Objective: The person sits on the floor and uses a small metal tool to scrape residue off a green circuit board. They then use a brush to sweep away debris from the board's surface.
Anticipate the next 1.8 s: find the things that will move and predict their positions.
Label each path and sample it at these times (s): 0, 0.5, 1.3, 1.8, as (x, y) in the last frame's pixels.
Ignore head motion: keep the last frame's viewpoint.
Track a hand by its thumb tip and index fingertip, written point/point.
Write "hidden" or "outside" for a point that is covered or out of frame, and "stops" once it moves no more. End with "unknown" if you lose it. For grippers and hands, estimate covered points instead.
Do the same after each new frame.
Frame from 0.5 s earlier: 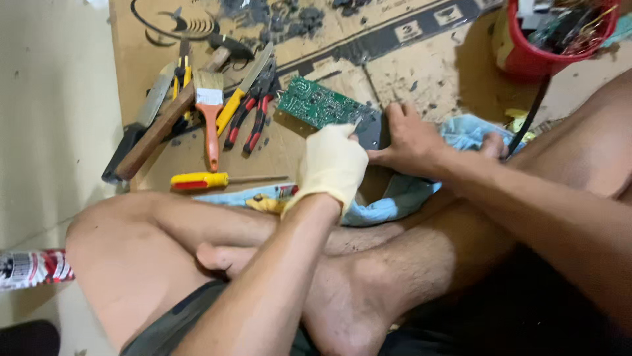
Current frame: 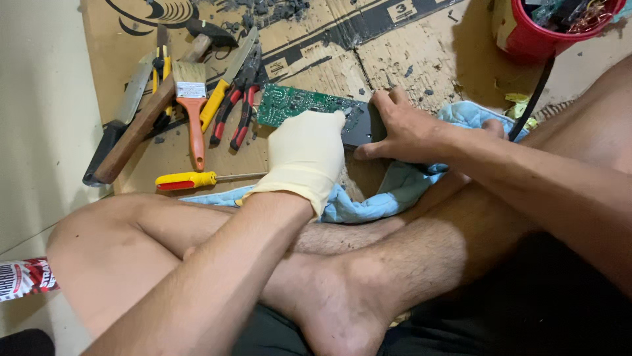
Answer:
green circuit board: (314, 109) (314, 103) (315, 106) (312, 96)
left hand: (338, 115)/(339, 126) (349, 120)/(354, 112) (333, 133)/(347, 116) (353, 128)/(357, 121)

